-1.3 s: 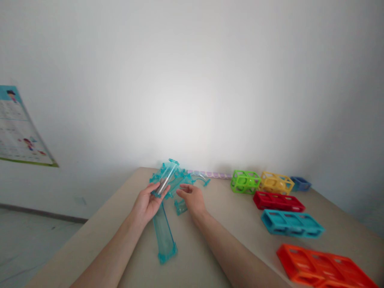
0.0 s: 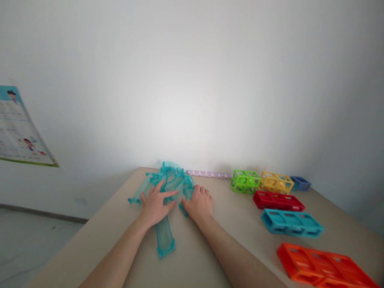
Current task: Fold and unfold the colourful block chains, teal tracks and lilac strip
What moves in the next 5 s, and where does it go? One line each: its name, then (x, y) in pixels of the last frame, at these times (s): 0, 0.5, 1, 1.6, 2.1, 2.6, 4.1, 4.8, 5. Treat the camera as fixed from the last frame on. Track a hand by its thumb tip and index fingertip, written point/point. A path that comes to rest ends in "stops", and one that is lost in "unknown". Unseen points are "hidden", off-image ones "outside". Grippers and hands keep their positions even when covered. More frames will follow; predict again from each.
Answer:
straight teal track piece: (164, 233) (164, 224) stops
curved teal track piece: (190, 192) (205, 207) (225, 209) (239, 196) (229, 197) (228, 197) (213, 197) (227, 211) (226, 210)
curved teal track piece: (185, 207) (205, 223) (220, 237) (210, 213) (213, 224) (204, 219) (204, 212) stops
left hand: (176, 203)/(174, 193) (172, 199)/(170, 193) (210, 248)/(229, 232) (213, 224)/(213, 214) (206, 215)/(205, 215) (202, 231)/(202, 220) (205, 199)/(202, 204) (206, 197)/(203, 192) (204, 197)/(202, 192)
right hand: (187, 199)/(193, 191) (207, 216)/(210, 212) (220, 207)/(220, 217) (233, 196)/(229, 200) (219, 204)/(218, 199) (221, 201)/(219, 194) (209, 208)/(210, 208) (207, 206)/(210, 219) (207, 206)/(212, 220)

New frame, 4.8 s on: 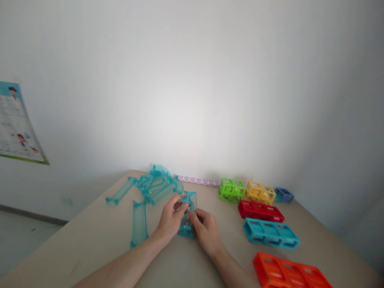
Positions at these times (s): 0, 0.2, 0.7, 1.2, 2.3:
curved teal track piece: (191, 211) (191, 211) (191, 222) (184, 211) (186, 208)
left hand: (189, 202)/(188, 197) (187, 202)/(186, 197) (190, 202)/(189, 199) (183, 199)/(182, 201) (178, 196)/(177, 193)
right hand: (190, 211)/(191, 224) (189, 211)/(193, 225) (191, 211)/(196, 232) (200, 210)/(194, 210) (198, 208)/(204, 196)

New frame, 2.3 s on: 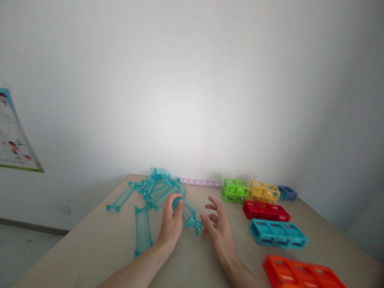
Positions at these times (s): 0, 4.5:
curved teal track piece: (190, 213) (213, 210)
curved teal track piece: (188, 216) (217, 213)
left hand: (181, 201)/(180, 198) (195, 225)/(199, 220)
right hand: (203, 213)/(208, 200) (137, 223)/(147, 213)

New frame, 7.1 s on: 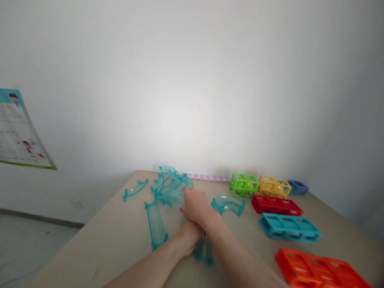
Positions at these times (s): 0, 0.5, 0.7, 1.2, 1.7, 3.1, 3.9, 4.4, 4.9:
straight teal track piece: (204, 248) (197, 221) (202, 215) (205, 225) (204, 229) (202, 228) (227, 224) (227, 222) (233, 225)
straight teal track piece: (182, 196) (237, 187) (218, 212) (218, 222) (215, 229) (211, 229) (230, 222) (230, 219) (235, 222)
left hand: (209, 208)/(209, 209) (196, 195)/(205, 198) (201, 199)/(204, 200) (207, 204)/(203, 208) (207, 203)/(202, 208) (202, 198)/(201, 201) (210, 208)/(213, 206) (209, 209)/(212, 206) (206, 206)/(210, 205)
right hand: (184, 205)/(183, 194) (223, 188)/(223, 187) (213, 214)/(219, 223) (212, 211)/(214, 213) (210, 211)/(210, 220) (224, 202)/(225, 196) (212, 228)/(211, 207) (207, 225)/(211, 206) (212, 221)/(212, 212)

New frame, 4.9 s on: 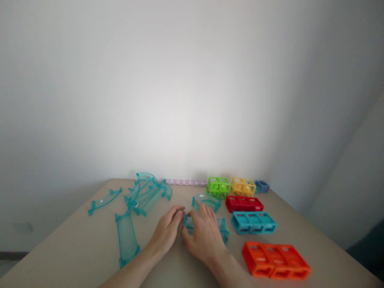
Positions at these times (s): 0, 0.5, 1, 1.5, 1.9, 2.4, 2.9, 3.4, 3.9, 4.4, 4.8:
straight teal track piece: (205, 226) (209, 225) (209, 225) (209, 224) (209, 222) stops
straight teal track piece: (206, 223) (210, 222) (210, 222) (210, 221) (210, 219) stops
straight teal track piece: (151, 200) (151, 200) (151, 200) (151, 200) (151, 200) (151, 200) (151, 200) (153, 199) (162, 197) (185, 208) (180, 214)
left hand: (181, 211)/(186, 210) (182, 211)/(186, 212) (183, 212)/(187, 213) (185, 213)/(189, 214) (185, 214)/(189, 213) (185, 215)/(188, 214) (184, 217)/(188, 215) (148, 212)/(152, 204) (160, 202)/(163, 199) (162, 207)/(166, 201) (134, 200)/(136, 188)
right hand: (186, 225)/(187, 216) (190, 225)/(188, 216) (189, 215)/(194, 208) (189, 211)/(196, 201) unknown

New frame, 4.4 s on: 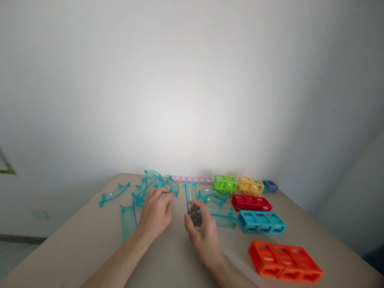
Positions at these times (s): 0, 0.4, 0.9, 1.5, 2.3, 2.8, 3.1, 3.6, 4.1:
straight teal track piece: (192, 203) (187, 209) (181, 218) (179, 219) (180, 219) (180, 220) (184, 211) (179, 219) (193, 209)
straight teal track piece: (149, 190) (151, 190) (150, 189) (155, 186) (155, 185) (155, 185) (156, 183) (156, 181) (182, 209)
curved teal track piece: (173, 186) (173, 186) (173, 186) (173, 186) (173, 186) (177, 201) (171, 201) (161, 263) (161, 263)
straight teal track piece: hidden hidden (157, 197) (157, 197) (157, 197) (160, 196) (160, 198) (157, 209) (157, 209)
left hand: (169, 201)/(173, 196) (142, 194)/(143, 183) (130, 188)/(130, 183) (152, 199)/(148, 194) (150, 194)/(152, 190) (147, 189)/(152, 190) (147, 187)/(153, 187) (149, 185)/(151, 185) (181, 206)/(177, 211)
right hand: (188, 215)/(190, 204) (185, 224)/(184, 209) (179, 231)/(177, 214) (180, 234)/(177, 216) (180, 234)/(177, 217) (180, 229)/(177, 214) (182, 226)/(181, 207) (178, 230)/(176, 215) (192, 214)/(192, 199)

